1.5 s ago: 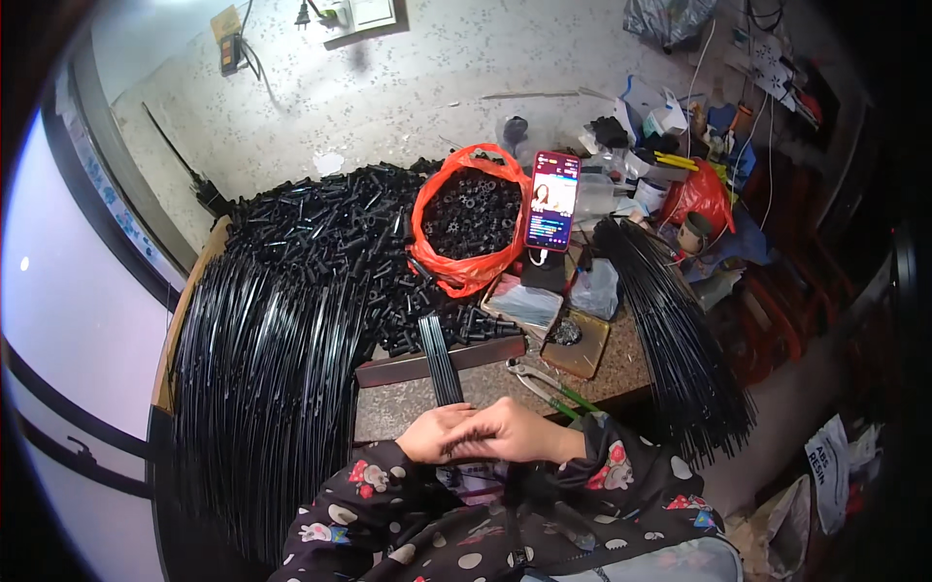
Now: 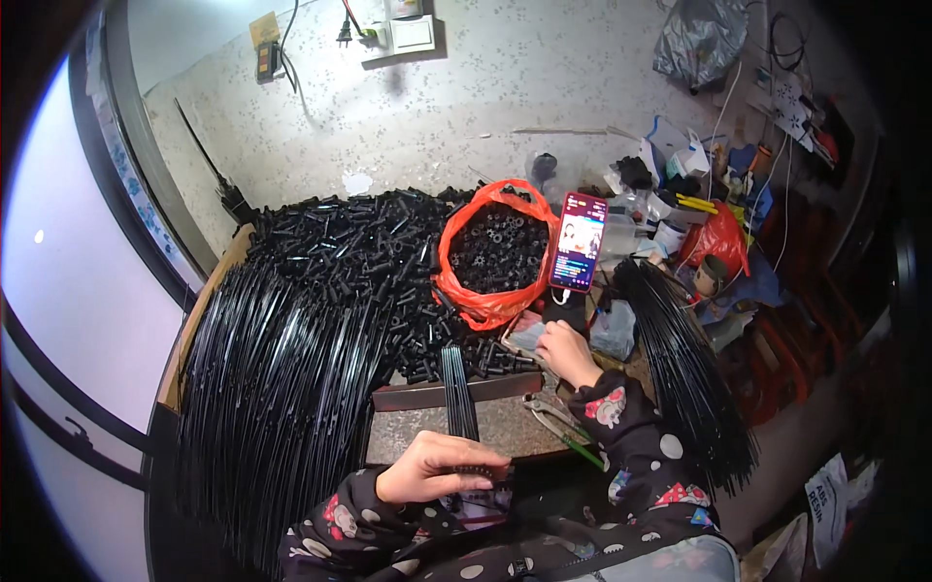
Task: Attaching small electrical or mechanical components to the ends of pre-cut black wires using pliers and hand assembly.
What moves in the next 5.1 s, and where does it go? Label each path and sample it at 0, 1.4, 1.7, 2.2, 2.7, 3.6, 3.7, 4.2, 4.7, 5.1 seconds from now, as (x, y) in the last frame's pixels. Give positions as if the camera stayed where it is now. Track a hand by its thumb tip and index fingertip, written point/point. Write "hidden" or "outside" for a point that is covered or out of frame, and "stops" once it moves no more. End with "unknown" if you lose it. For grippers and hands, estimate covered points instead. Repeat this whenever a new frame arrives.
bundle of thin black rods: (462, 415) (436, 416) (454, 408) (464, 480) (456, 438) stops
thin silver wire: hidden (493, 455) (492, 464) (491, 476) (490, 484) (488, 534) (493, 530) (499, 531) (500, 531) (498, 541)
left hand: (485, 482)/(504, 462) (499, 471)/(506, 446) (504, 468)/(500, 435) (473, 495)/(473, 440) (478, 512)/(466, 450) (464, 501)/(467, 449) (469, 511)/(467, 448) (471, 515)/(468, 449) (466, 513)/(469, 449) (465, 509)/(472, 451)
right hand: (539, 349)/(541, 345) (517, 458)/(496, 449) (491, 462)/(462, 454) (484, 409)/(482, 404) (519, 354)/(517, 349) (482, 382)/(474, 379) (481, 381)/(473, 378) (477, 379)/(471, 378) (502, 382)/(496, 379) (501, 389)/(490, 383)

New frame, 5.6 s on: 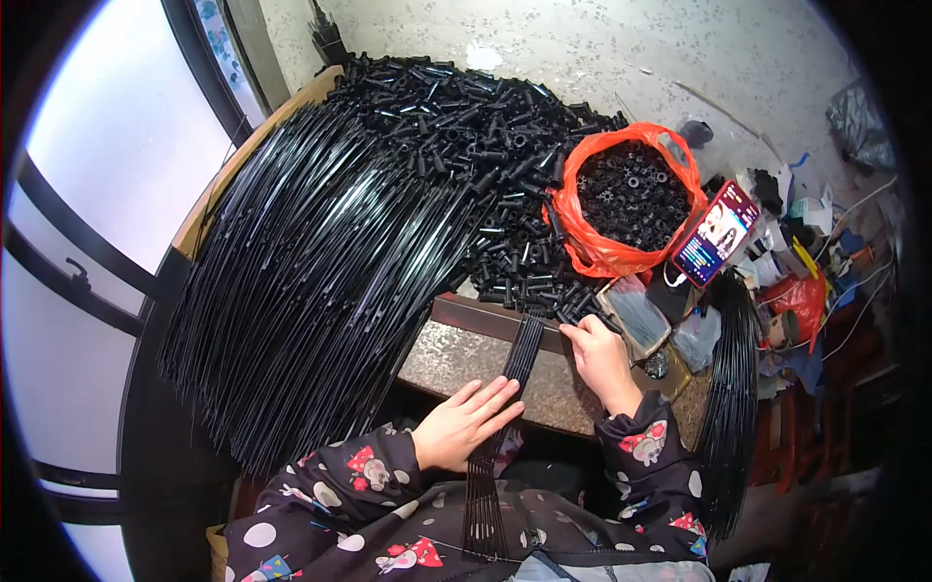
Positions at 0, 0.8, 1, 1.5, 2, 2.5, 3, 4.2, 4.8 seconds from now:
bundle of thin black rods: (510, 384) (506, 384) (508, 396) (509, 399) (510, 396) (509, 395) (506, 396) (505, 396) (611, 560)
thin silver wire: (493, 512) (477, 512) (477, 518) (476, 531) (484, 532) (492, 541) (483, 545) hidden hidden
right hand: (576, 341)/(566, 330) (623, 315)/(628, 312) (634, 326)/(638, 323) (575, 336)/(568, 329) (570, 336)/(562, 329) (568, 339)/(559, 330) (571, 330)/(569, 320) (544, 423)/(521, 344) unknown

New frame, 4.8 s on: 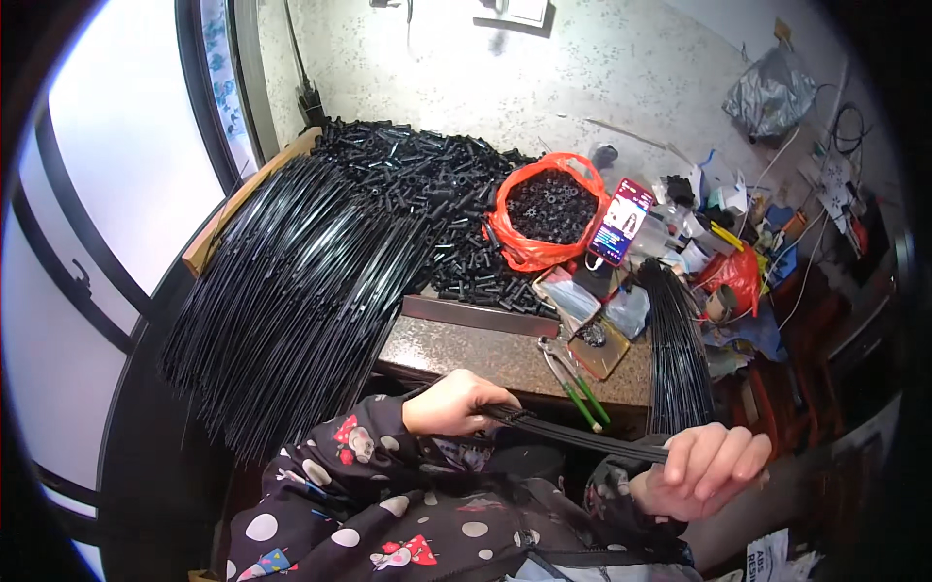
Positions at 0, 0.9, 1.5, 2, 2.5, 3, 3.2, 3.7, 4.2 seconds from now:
bundle of thin black rods: (575, 438) (553, 346) (492, 424) (493, 426) (479, 449) (479, 454) (475, 459) (471, 463) (471, 455)
thin silver wire: hidden hidden hidden (529, 374) (524, 378) (519, 383) (511, 386) (501, 382) (499, 385)
long black plastic sleeve: hidden hidden hidden hidden hidden (455, 350) (451, 333) (432, 373) (433, 372)
short black plastic sleeve: hidden hidden hidden hidden hidden hidden (470, 347) (465, 380) (474, 379)
left hand: (482, 430)/(511, 406) (509, 346)/(516, 297) (453, 228)/(447, 224) (443, 204)/(438, 196) (443, 288)/(435, 280) (461, 350)/(457, 342) (476, 332)/(479, 333) (457, 387)/(466, 377) (463, 390)/(469, 377)
right hand: (759, 481)/(725, 479) (546, 346)/(529, 341) (511, 368)/(499, 370) (511, 371)/(501, 371) (501, 378)/(497, 376) (512, 387)/(507, 385) (495, 391)/(494, 385) (494, 390)/(495, 385) (485, 394)/(494, 387)

